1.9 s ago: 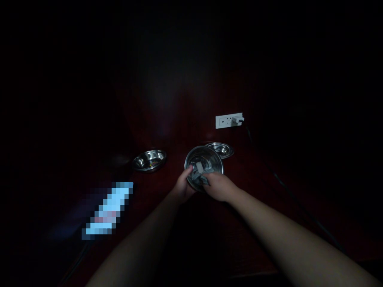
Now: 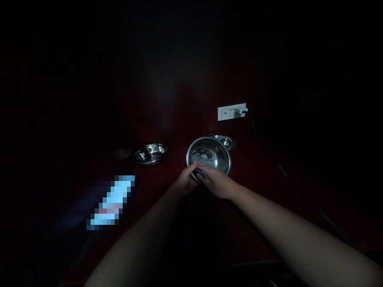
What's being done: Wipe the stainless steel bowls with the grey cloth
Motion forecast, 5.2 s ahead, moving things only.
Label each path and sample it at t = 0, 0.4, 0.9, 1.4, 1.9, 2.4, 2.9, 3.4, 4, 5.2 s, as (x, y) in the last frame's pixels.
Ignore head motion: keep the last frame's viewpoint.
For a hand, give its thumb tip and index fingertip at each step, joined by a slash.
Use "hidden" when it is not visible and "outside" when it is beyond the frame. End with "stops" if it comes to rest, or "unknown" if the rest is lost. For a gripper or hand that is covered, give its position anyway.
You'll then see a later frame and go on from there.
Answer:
right hand: (197, 177)/(189, 164) (195, 187)/(190, 166) (201, 184)/(190, 164) (200, 186)/(189, 168) (197, 188)/(192, 168) (196, 194)/(192, 164) (199, 175)/(192, 166) (203, 166)/(196, 170) (198, 185)/(193, 166) (200, 192)/(194, 170)

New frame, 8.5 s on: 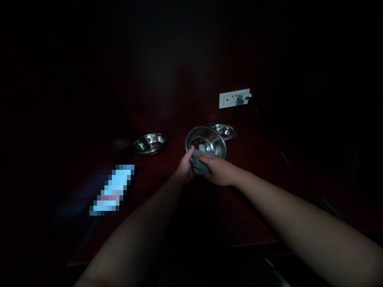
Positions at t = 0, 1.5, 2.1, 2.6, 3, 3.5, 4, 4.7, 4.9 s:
right hand: (206, 174)/(194, 158) (206, 174)/(194, 158) (205, 173)/(194, 159) (206, 171)/(199, 167) stops

